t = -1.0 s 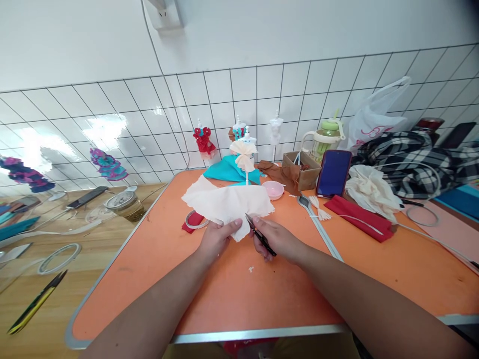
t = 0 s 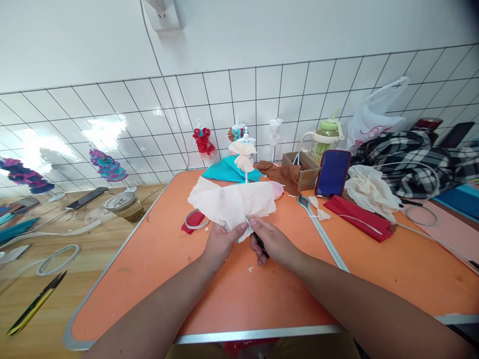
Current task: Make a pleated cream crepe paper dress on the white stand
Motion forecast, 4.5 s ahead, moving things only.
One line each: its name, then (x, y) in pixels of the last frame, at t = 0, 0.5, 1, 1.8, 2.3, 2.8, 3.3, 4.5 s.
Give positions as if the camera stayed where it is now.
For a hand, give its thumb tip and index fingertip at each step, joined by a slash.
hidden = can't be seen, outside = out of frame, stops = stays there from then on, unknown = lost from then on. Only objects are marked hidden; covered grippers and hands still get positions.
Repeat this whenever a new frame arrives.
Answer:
cream crepe paper sheet: (233, 202) (232, 204) (233, 205) (236, 208) (238, 214) (232, 203) hidden (229, 201)
black thread snips: (257, 236) (255, 228) (258, 240) (258, 239) (258, 241) (258, 231) (257, 229) (251, 222)
left hand: (247, 224)/(246, 213) (232, 210)/(234, 205) unknown

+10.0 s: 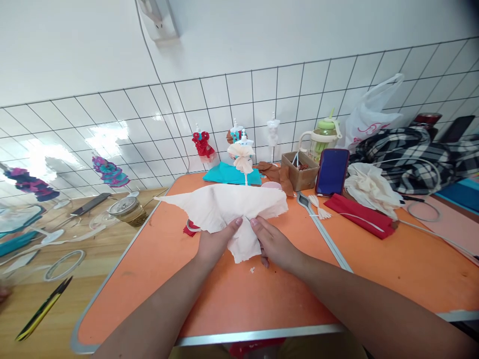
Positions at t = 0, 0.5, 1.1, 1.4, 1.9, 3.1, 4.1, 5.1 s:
cream crepe paper sheet: (231, 206) (227, 211) (227, 213) (226, 213) (225, 209) (227, 218) (238, 224) (231, 212)
left hand: (239, 220)/(232, 209) (242, 223)/(234, 210) (248, 226)/(244, 221) (247, 226)/(243, 220) (238, 220)/(230, 207) (254, 232)/(248, 217) (214, 216)/(225, 207) (244, 221)/(239, 214)
right hand: (254, 221)/(248, 235) (253, 221)/(243, 229) (253, 220)/(244, 230) (252, 220)/(245, 230) (252, 221)/(245, 234) (256, 219)/(257, 236) (256, 216)/(252, 232) (254, 220)/(243, 223)

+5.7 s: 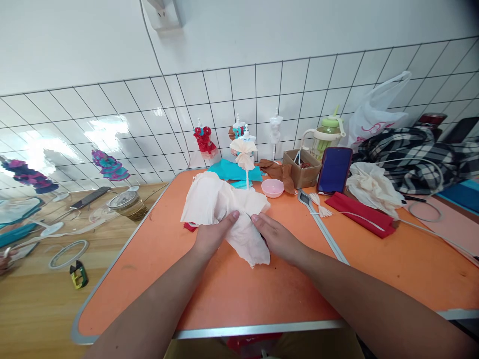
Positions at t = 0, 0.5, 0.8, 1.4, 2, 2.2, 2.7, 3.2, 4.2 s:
right hand: (255, 215)/(243, 222) (254, 217)/(246, 226) (254, 216)/(247, 227) (253, 217)/(245, 228) (253, 216)/(247, 228) (254, 217)/(247, 228) (253, 217)/(258, 233) (252, 217)/(259, 232) (253, 217)/(252, 232)

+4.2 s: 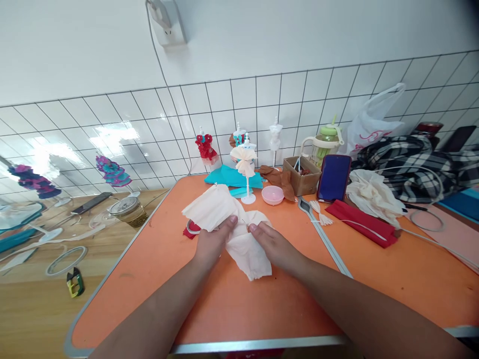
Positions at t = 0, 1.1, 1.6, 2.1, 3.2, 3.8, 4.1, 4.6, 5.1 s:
cream crepe paper sheet: (234, 217) (234, 215) (234, 215) (233, 214) (237, 224) (238, 227) (239, 227) (237, 227) (236, 220)
left hand: (235, 218)/(228, 207) (240, 221)/(232, 208) (242, 222)/(233, 210) (247, 230)/(242, 212) (233, 212)/(231, 211) (232, 214)/(228, 206) (234, 215)/(230, 209) (233, 217)/(230, 209) (241, 222)/(234, 210)

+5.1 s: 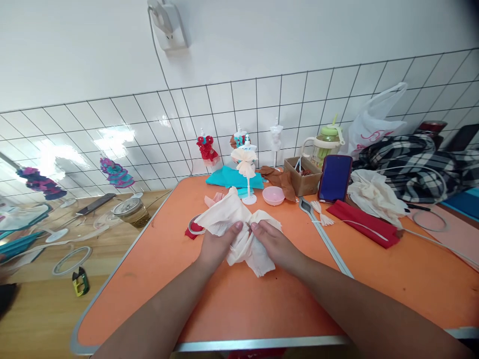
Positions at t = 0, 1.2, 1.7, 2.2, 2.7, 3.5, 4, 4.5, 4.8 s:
cream crepe paper sheet: (237, 221) (238, 229) (241, 223) (233, 230) (234, 240) (251, 262) (244, 263) (248, 257) (248, 257)
black thread snips: (251, 227) (254, 230) (253, 227) (253, 224) (297, 220) (258, 231) (259, 233) (255, 239) (252, 235)
left hand: (241, 224)/(235, 211) (234, 217)/(225, 201) (243, 224)/(237, 212) (208, 206)/(225, 207) (230, 215)/(231, 219) (238, 232)/(237, 227) (244, 230)/(245, 235) (244, 230)/(245, 227) (244, 231)/(247, 223)
right hand: (253, 224)/(253, 238) (254, 223)/(247, 235) (255, 223)/(252, 237) (253, 224)/(260, 239) (297, 232)/(304, 235) (264, 233)/(259, 232) (260, 226)/(264, 244) (255, 232)/(259, 249) (254, 232)/(257, 247)

